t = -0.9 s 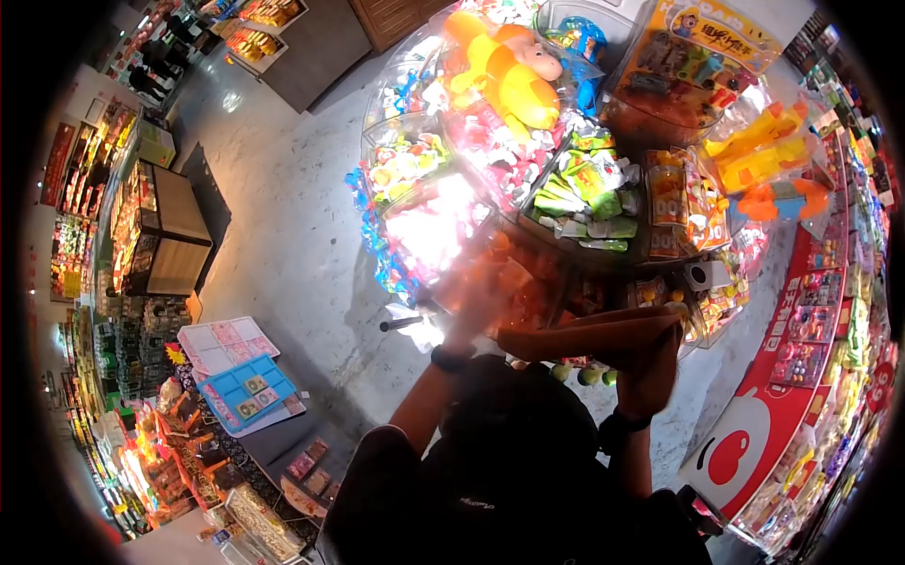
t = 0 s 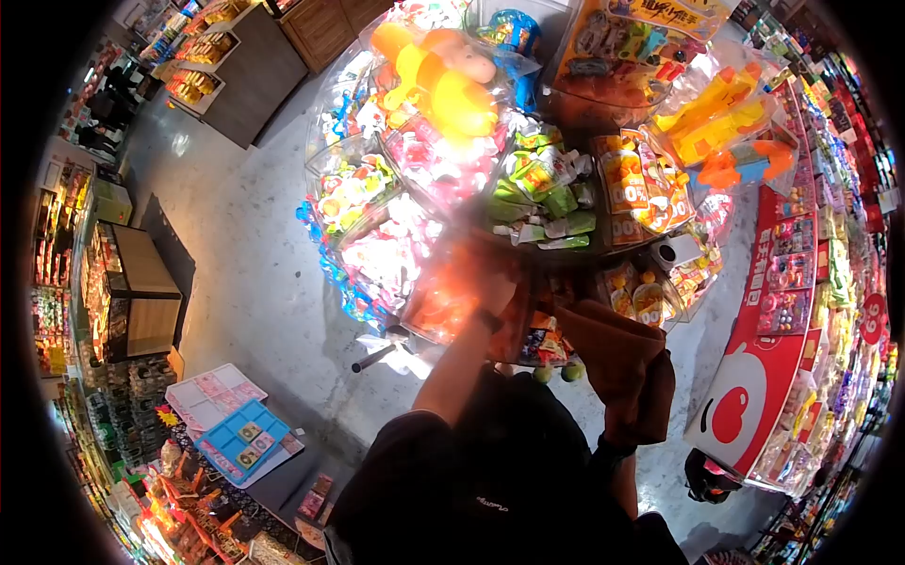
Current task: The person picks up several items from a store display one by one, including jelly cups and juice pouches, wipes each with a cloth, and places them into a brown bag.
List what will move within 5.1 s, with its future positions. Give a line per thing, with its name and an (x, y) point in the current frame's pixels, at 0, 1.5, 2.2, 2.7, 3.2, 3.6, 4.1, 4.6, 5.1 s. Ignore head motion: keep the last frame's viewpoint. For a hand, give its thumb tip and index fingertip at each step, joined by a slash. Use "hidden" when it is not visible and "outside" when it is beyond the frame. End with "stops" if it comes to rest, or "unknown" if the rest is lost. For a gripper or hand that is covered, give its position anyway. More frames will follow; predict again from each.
brown cloth: (619, 360) (544, 352) (611, 344) (624, 350) (602, 346) (600, 340) (618, 336) (606, 364) (618, 375)
green and white juice pouch: hidden hidden hidden hidden (534, 167) (532, 178) (532, 249) (545, 347) (548, 332)
left hand: (515, 273)/(505, 262) (532, 377)/(520, 358) (484, 310)/(477, 307) (515, 261)/(505, 248) (545, 183)/(514, 166) (545, 193)/(524, 170) (519, 276)/(514, 237) (549, 386)/(523, 352) (534, 372)/(526, 346)
right hand: (637, 369)/(642, 353) (533, 387)/(546, 335) (595, 352)/(601, 329) (634, 336)/(630, 321) (642, 331)/(629, 321) (642, 337)/(633, 325) (599, 317)/(608, 312) (582, 335)/(587, 311) (587, 338)/(591, 314)

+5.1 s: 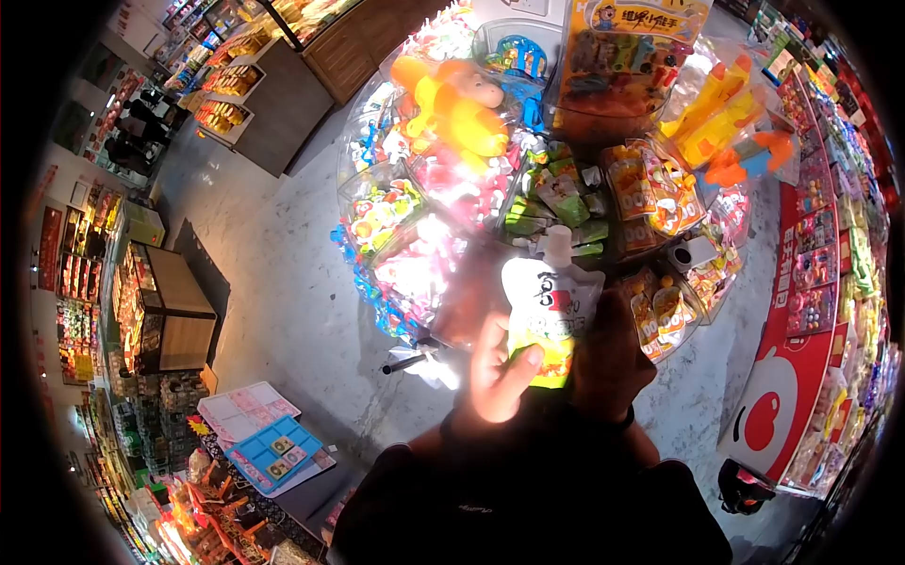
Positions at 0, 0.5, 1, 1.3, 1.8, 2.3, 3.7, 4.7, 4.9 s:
brown cloth: (615, 353) (628, 366) (609, 378) (614, 360) (601, 360) (622, 363) (644, 369) (636, 358) (637, 357)
green and white juice pouch: (546, 314) (567, 343) (557, 331) (578, 338) (553, 311) (593, 333) hidden hidden hidden
left hand: (535, 349)/(527, 327) (555, 374)/(551, 349) (548, 368)/(540, 340) (572, 376)/(562, 344) (561, 349)/(556, 314) (585, 361)/(578, 304) (551, 214)/(542, 193) (523, 214)/(523, 202) (520, 214)/(519, 204)
right hand: (584, 320)/(586, 298) (580, 338)/(585, 321) (572, 340)/(590, 318) (604, 316)/(602, 308) (563, 345)/(582, 294) (605, 320)/(597, 305) (639, 364)/(650, 350) (637, 360)/(652, 341) (638, 358)/(651, 338)

